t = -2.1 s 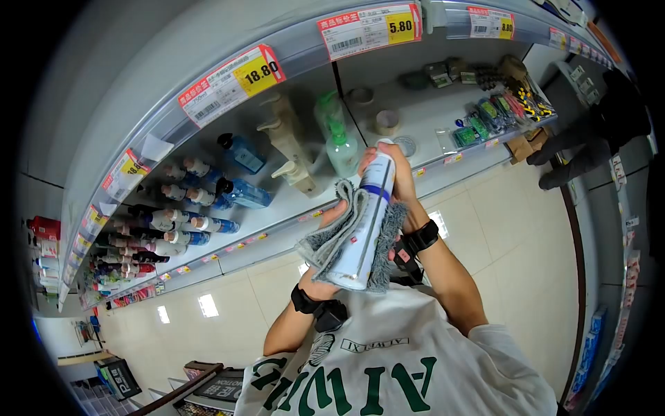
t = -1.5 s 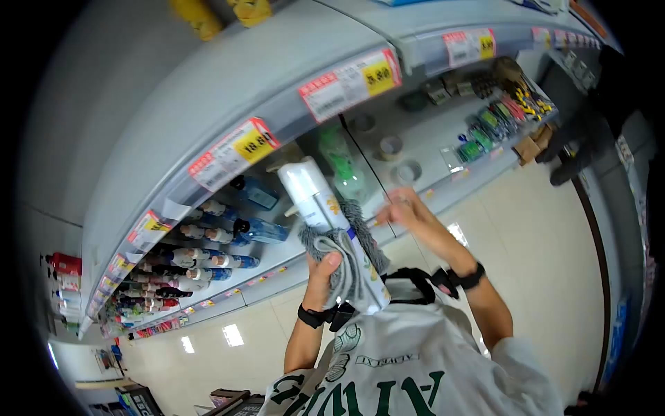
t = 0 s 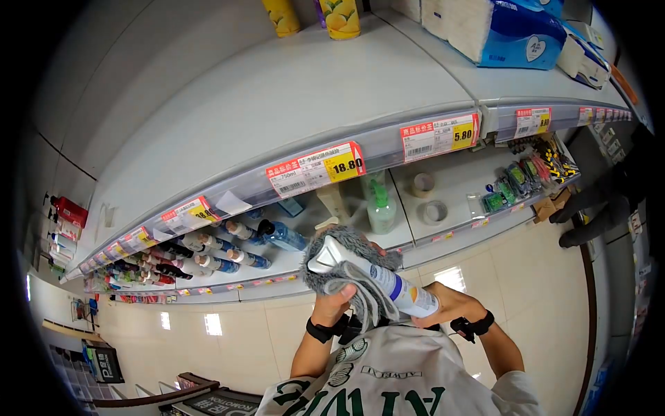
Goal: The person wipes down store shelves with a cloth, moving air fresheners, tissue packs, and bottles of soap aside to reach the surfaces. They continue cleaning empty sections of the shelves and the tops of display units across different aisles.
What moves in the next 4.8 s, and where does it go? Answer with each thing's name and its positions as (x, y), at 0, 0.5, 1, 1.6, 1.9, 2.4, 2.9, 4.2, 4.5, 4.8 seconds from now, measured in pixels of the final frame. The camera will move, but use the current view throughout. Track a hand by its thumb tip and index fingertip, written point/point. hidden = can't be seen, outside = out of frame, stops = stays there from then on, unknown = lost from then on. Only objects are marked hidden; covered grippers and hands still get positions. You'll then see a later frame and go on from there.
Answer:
white air freshener can: (378, 279) (372, 282) (386, 292) (459, 268) outside outside outside outside stops
gray cleaning cloth: (345, 272) (324, 260) (343, 269) (309, 269) (336, 278) (334, 278) (314, 278) (307, 276) (304, 275) (298, 277)
yellow air freshener can: (281, 16) (281, 16) (281, 16) (281, 16) (281, 16) (281, 16) (281, 16) (281, 16) outside outside
left hand: (354, 287)/(358, 236) (314, 258)/(322, 223) (350, 274)/(348, 241) (279, 261)/(303, 242) (318, 267)/(339, 254) (316, 266)/(331, 254) (301, 269)/(307, 261) (286, 266)/(302, 253) (288, 266)/(298, 256) (281, 269)/(296, 256)
right hand: (420, 322)/(417, 314) (408, 312)/(413, 286) (391, 314)/(391, 274) (427, 325)/(419, 296) outside (223, 1)/outside (242, 0)/outside (205, 6)/outside outside outside

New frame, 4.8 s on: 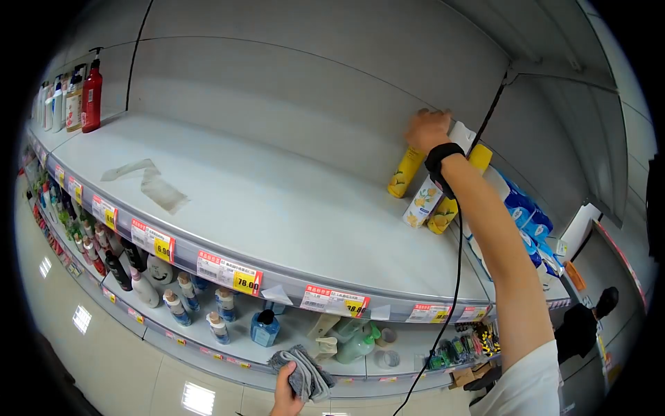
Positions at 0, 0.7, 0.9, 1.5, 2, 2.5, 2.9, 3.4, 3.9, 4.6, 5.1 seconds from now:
gray cleaning cloth: (303, 373) (308, 374) (316, 375) (394, 398) (450, 407) (467, 398) (478, 388) (462, 364) (468, 370) (461, 415) outside
yellow air freshener can: (409, 164) (393, 157) (387, 147) (543, 280) (473, 409) (464, 404) (456, 397) (461, 378) (443, 374) (459, 403) (464, 414)
left hand: (292, 361)/(304, 356) (296, 362)/(309, 356) (303, 364)/(317, 356) (375, 385)/(397, 371) (441, 392)/(461, 378) (473, 390)/(463, 378) (487, 386)/(470, 370) (463, 357)/(454, 350) (474, 369)/(462, 359) (471, 410)/(460, 398) outside
right hand: (414, 128)/(423, 120) (377, 127)/(389, 106) (384, 116)/(397, 96) (606, 278)/(606, 267) outside/(518, 408) (498, 400)/(499, 396) (475, 395)/(468, 395) (473, 390)/(478, 375) (470, 382)/(453, 391) (469, 377)/(464, 370) (484, 383)/(475, 369)

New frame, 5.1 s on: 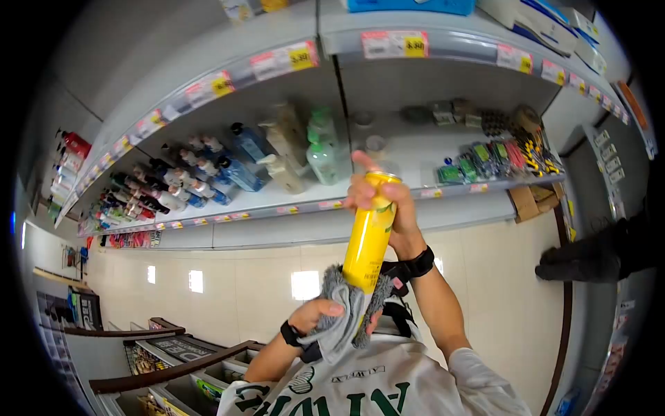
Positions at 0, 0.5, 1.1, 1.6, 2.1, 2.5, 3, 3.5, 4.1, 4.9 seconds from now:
gray cleaning cloth: (348, 312) (258, 281) (182, 250) (186, 249) (176, 249) (206, 236) (184, 212) (99, 194) (286, 200) (358, 205)
yellow air freshener can: (367, 244) (249, 221) (178, 190) (105, 175) (134, 26) (165, 22) (162, 23) (162, 20) (162, 20) outside
left hand: (337, 307)/(377, 298) (272, 284)/(254, 246) (180, 240)/(192, 214) (185, 263)/(195, 226) (173, 267)/(184, 248) (205, 252)/(209, 228) (184, 222)/(184, 196) (115, 179)/(109, 156) (150, 54)/(147, 53) (210, 11)/(212, 6)
right hand: (389, 183)/(363, 152) (222, 210)/(235, 191) (176, 210)/(183, 198) (120, 201)/(114, 168) (137, 21)/(130, 31) (165, 20)/(162, 23) (166, 18)/(157, 25) (99, 223)/(73, 150) (304, 223)/(280, 175) (360, 214)/(379, 189)

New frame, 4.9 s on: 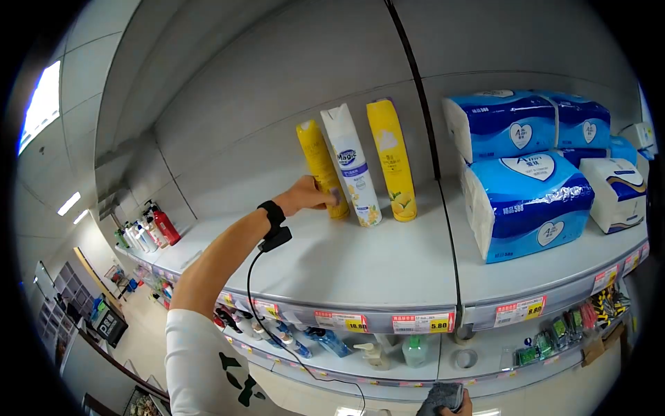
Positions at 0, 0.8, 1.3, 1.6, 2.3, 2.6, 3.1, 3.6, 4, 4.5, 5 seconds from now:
gray cleaning cloth: (442, 399) (426, 407) (435, 406) (440, 415) (455, 412) (450, 413) (458, 415) outside outside outside outside
yellow air freshener can: (322, 170) (350, 164) stops
yellow air freshener can: (392, 160) (392, 160) (392, 160) (388, 164) (397, 168) (398, 170) (379, 162) (388, 166) (380, 170) stops
left hand: (333, 192)/(333, 182) (315, 191)/(323, 187) (373, 121)/(371, 100) (373, 119)/(369, 93) (382, 106)/(374, 95) (400, 121)/(382, 92) (373, 118)/(367, 92) (379, 126)/(378, 81) (336, 184)/(332, 123) outside (106, 364)/(129, 386)
right hand: (442, 408)/(463, 384) (426, 411)/(435, 394) (437, 409)/(444, 391) outside/(452, 400) (456, 414)/(463, 400) outside/(459, 402) outside/(467, 403) outside/(475, 404) outside/(477, 409) outside/(443, 415) outside/(377, 409)

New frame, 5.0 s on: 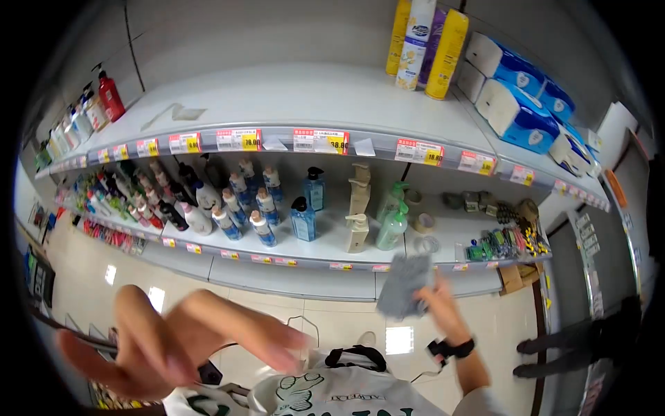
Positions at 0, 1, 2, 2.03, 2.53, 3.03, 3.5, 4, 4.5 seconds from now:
gray cleaning cloth: (405, 285) (204, 327) (309, 263) (313, 262) (298, 254) (244, 273) (329, 174) (444, 117) (450, 126)
clear plastic scrap: (178, 113) (178, 113) (178, 113) (194, 98) (146, 113) (102, 133) (188, 311) hidden hidden
left hand: (69, 320)/(195, 354) (234, 353)/(202, 301) (203, 98)/(194, 83) (202, 98)/(192, 86) (173, 106)/(171, 106) (95, 129)/(95, 116) (181, 296)/(188, 300) (209, 301)/(213, 303) (229, 312)/(227, 319)
right hand: (416, 290)/(417, 269) (211, 328)/(183, 285) (316, 264)/(318, 257) (317, 262)/(320, 255) (300, 253)/(309, 243) (246, 272)/(253, 259) (358, 168)/(375, 144) (457, 141)/(450, 112) (441, 126)/(452, 113)

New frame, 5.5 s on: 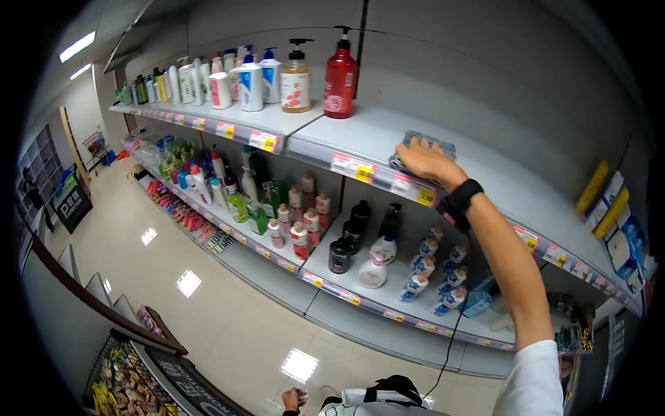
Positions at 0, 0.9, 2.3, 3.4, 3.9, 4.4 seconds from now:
gray cleaning cloth: (423, 156) (378, 132) (371, 127) (428, 137) (564, 222) (576, 217)
clear plastic scrap: (301, 396) (313, 262) (315, 254) (299, 278) hidden hidden
left hand: (296, 385)/(302, 388) (310, 261)/(313, 253) (309, 266)/(316, 256) (307, 271)/(308, 270) (383, 315)/(383, 313) (399, 323)/(398, 323)
right hand: (399, 146)/(416, 138) (329, 130)/(336, 136) (353, 124)/(383, 120) (408, 128)/(420, 124) (557, 217)/(553, 203) (568, 206)/(568, 201)

